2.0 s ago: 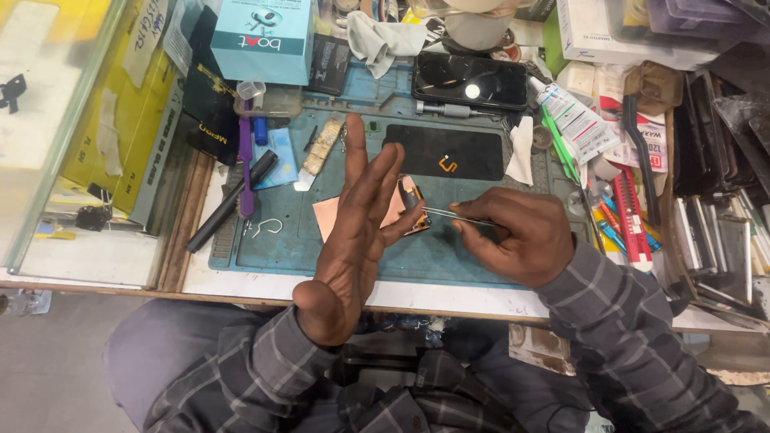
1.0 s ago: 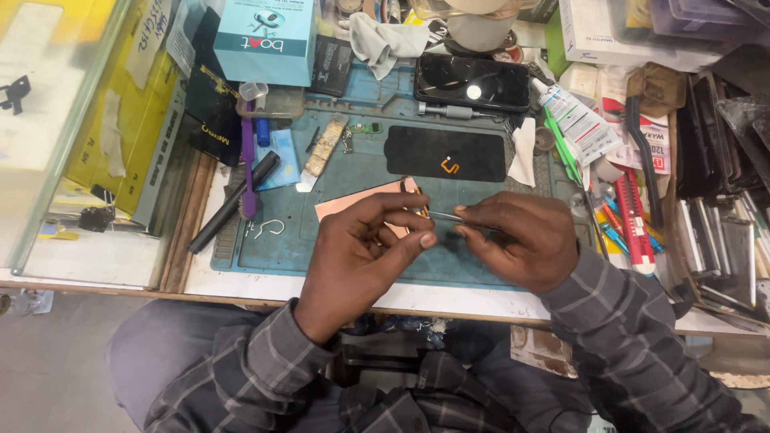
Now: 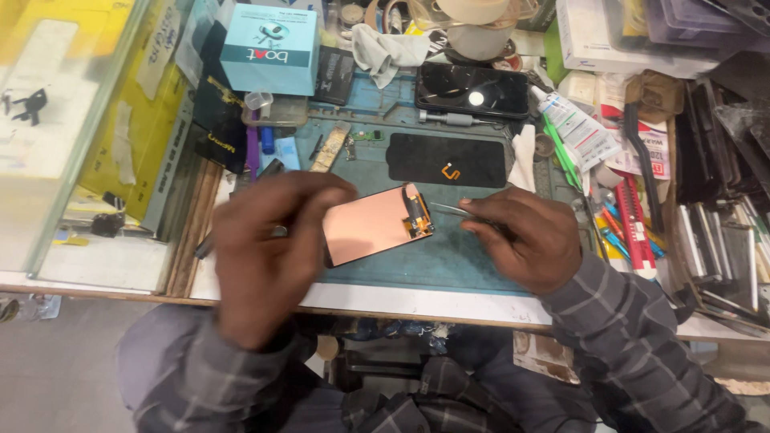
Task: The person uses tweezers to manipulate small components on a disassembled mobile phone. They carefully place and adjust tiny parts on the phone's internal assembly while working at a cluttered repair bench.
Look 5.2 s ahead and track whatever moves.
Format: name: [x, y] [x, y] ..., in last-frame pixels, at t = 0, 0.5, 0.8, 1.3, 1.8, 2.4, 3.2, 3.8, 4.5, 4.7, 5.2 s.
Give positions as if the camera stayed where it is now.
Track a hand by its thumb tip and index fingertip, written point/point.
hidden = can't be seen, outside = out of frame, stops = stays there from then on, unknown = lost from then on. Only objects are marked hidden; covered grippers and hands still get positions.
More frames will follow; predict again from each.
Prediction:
metal tweezers: [463, 214] [463, 228] [472, 217] [532, 175] [503, 184] [528, 220] [583, 207] [538, 216] [532, 221] [520, 208] [539, 208]
thin black adhesive strip: [316, 147] [316, 147] [316, 147] [316, 147] [316, 147] [316, 147] [320, 146] [323, 145] [387, 198] [406, 213] [452, 250]
left hand: [324, 192]/[336, 190] outside outside [407, 244]/[413, 218] [395, 256]/[395, 236] [399, 264]/[402, 242] [354, 197]/[341, 166] [314, 161]/[301, 160] [305, 142]/[300, 142] [408, 236]/[410, 230] [433, 247]/[426, 244]
right hand: [465, 230]/[468, 209] [462, 242]/[463, 219] [469, 231]/[471, 207] [537, 185]/[540, 145] [522, 202]/[491, 174] [515, 195]/[526, 176] [570, 174]/[540, 157] [502, 208]/[500, 194] [495, 214]/[491, 201] [500, 194]/[492, 175] [501, 195]/[492, 169]

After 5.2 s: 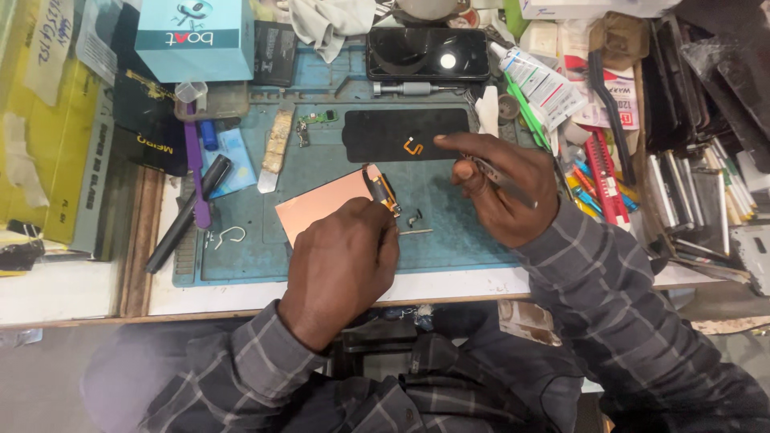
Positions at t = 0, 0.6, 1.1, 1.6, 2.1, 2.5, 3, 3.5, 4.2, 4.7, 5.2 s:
metal tweezers: [496, 178] [485, 180] [499, 172] [470, 184] [465, 180] [463, 180] [458, 179] [456, 181] [448, 189] [465, 174] [461, 178]
left hand: [392, 231]/[385, 228] [403, 237]/[392, 239] [396, 264]/[390, 256] [419, 312]/[411, 247] [414, 318]/[404, 251] [418, 320]/[407, 247] [414, 325]/[409, 243] [409, 339]/[408, 248] [411, 339]/[410, 246] [411, 337]/[406, 243] [412, 331]/[411, 238]
right hand: [454, 168]/[443, 141] [445, 172]/[439, 148] [453, 182]/[433, 168] [449, 219]/[448, 210] [444, 216]/[443, 208] [442, 217]/[444, 208] [434, 214]/[435, 207] [432, 215]/[433, 211] [425, 219]/[423, 216] [435, 206]/[436, 200] [440, 212]/[442, 202]

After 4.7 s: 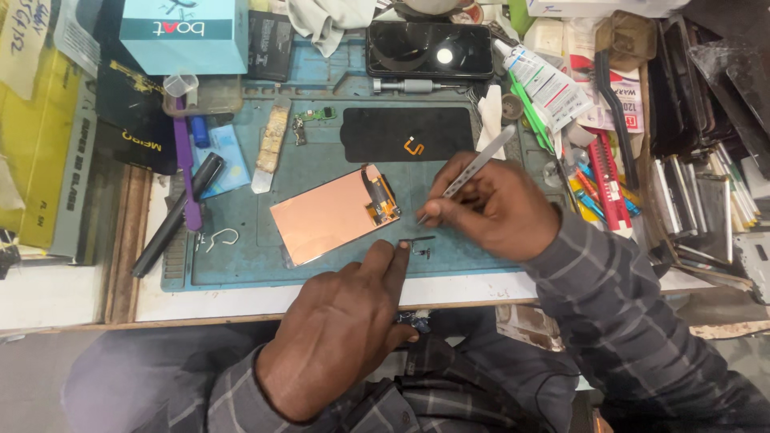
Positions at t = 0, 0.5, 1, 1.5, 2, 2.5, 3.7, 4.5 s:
metal tweezers: [467, 174] [462, 179] [461, 182] [461, 180] [461, 182] [459, 181] [451, 181] [453, 180]
right hand: [434, 208]/[435, 201] [439, 213]/[442, 203] [437, 218]/[441, 210] [436, 217]/[439, 208] [438, 221]/[442, 212] [437, 218]/[440, 208] [426, 221]/[432, 211] [429, 215]/[430, 203]

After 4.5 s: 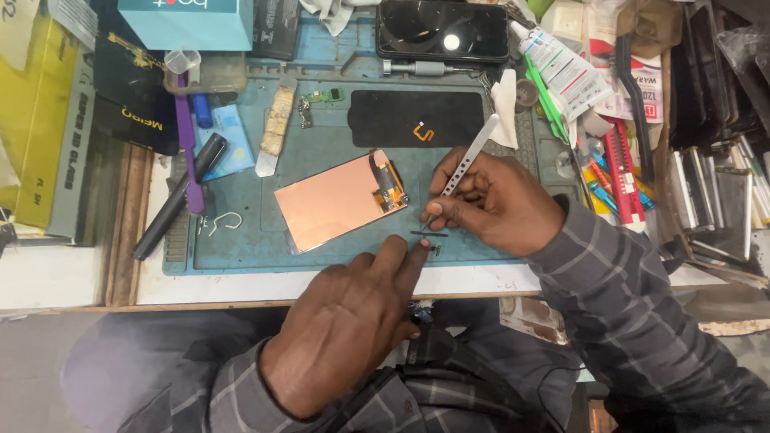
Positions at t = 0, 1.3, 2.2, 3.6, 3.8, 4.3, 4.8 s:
metal tweezers: [462, 170] [455, 170] [455, 170] [532, 117] [532, 116] [531, 117] [526, 120]
right hand: [436, 205]/[438, 193] [427, 205]/[432, 193] [428, 206]/[433, 192] [495, 134]/[505, 126] [495, 134]/[506, 126] [491, 136]/[504, 129] [487, 139]/[502, 133]

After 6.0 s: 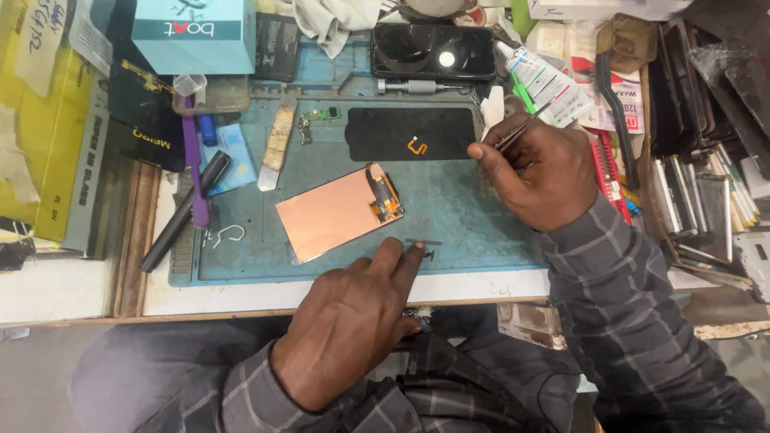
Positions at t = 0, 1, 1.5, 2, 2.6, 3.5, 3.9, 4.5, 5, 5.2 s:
metal tweezers: [513, 136] [516, 139] [509, 137] [500, 136] [503, 136] [452, 184] [551, 99] [524, 148] [487, 161] [574, 124]
right hand: [473, 151]/[488, 152] [477, 149]/[490, 151] [471, 150]/[483, 150] [466, 158]/[475, 154] [469, 151]/[478, 149] [435, 216]/[446, 218] [508, 110]/[525, 115] [473, 160]/[481, 154] [457, 176]/[474, 178] [524, 130]/[518, 133]

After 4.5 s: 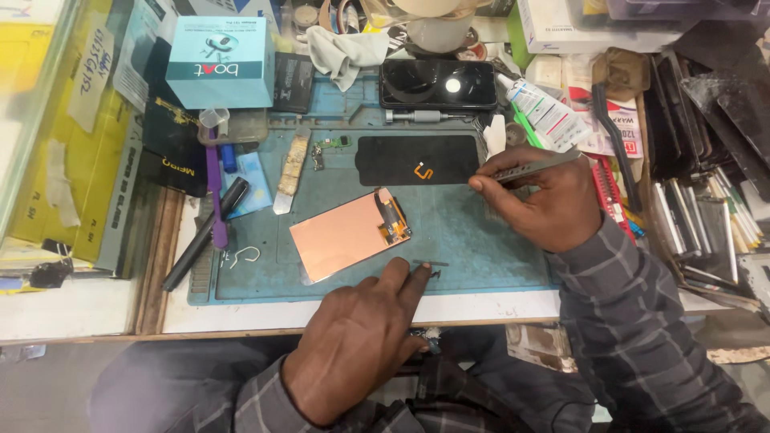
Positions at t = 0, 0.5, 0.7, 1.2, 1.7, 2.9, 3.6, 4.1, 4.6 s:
metal tweezers: [525, 171] [490, 183] [571, 149] [484, 202] [546, 203] [456, 200] [455, 205] [453, 204] [459, 199]
right hand: [476, 182]/[484, 176] [461, 197]/[478, 199] [524, 155]/[518, 157] [457, 212]/[443, 202] [486, 192]/[495, 171] [441, 238]/[439, 220] [439, 243]/[439, 224] [438, 244]/[438, 226] [442, 241]/[445, 225]

